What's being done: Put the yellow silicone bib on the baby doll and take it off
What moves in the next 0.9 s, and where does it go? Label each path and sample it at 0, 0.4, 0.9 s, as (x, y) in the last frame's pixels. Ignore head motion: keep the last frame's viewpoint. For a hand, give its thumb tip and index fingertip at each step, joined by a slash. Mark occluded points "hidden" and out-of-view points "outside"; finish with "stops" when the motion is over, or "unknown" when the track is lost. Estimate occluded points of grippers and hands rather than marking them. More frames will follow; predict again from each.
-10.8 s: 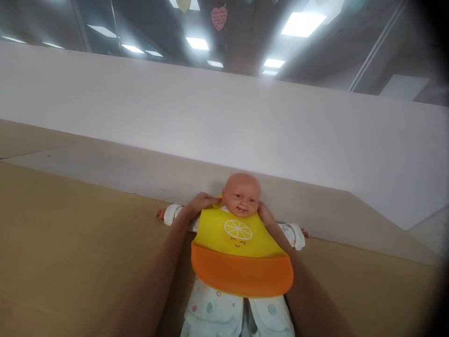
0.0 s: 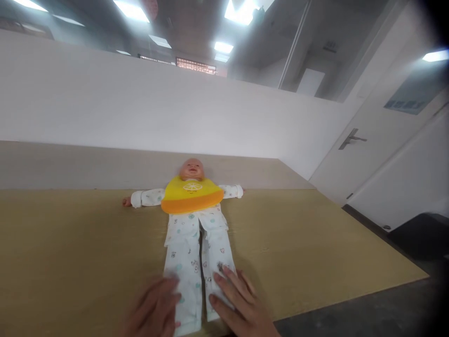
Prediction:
left hand: (165, 299)/(175, 285) (157, 208)/(159, 207) (159, 176)/(160, 177)
right hand: outside/(212, 296) (232, 221)/(229, 207) (225, 178)/(222, 175)

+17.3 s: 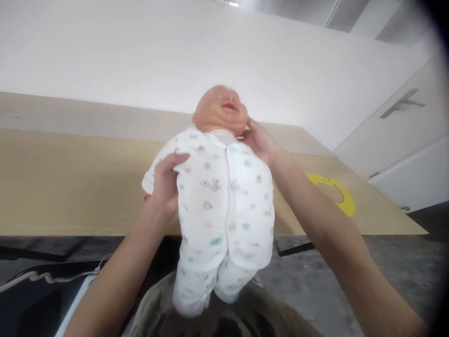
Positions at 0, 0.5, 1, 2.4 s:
baby doll in white pajamas: (223, 206) (226, 133) (216, 149) (209, 170)
left hand: (188, 158)/(191, 159) (196, 90)/(198, 95) (196, 109)/(203, 109) (196, 139)/(194, 142)
right hand: (242, 112)/(226, 126) (246, 56)/(233, 74) (236, 84)/(225, 98) unknown

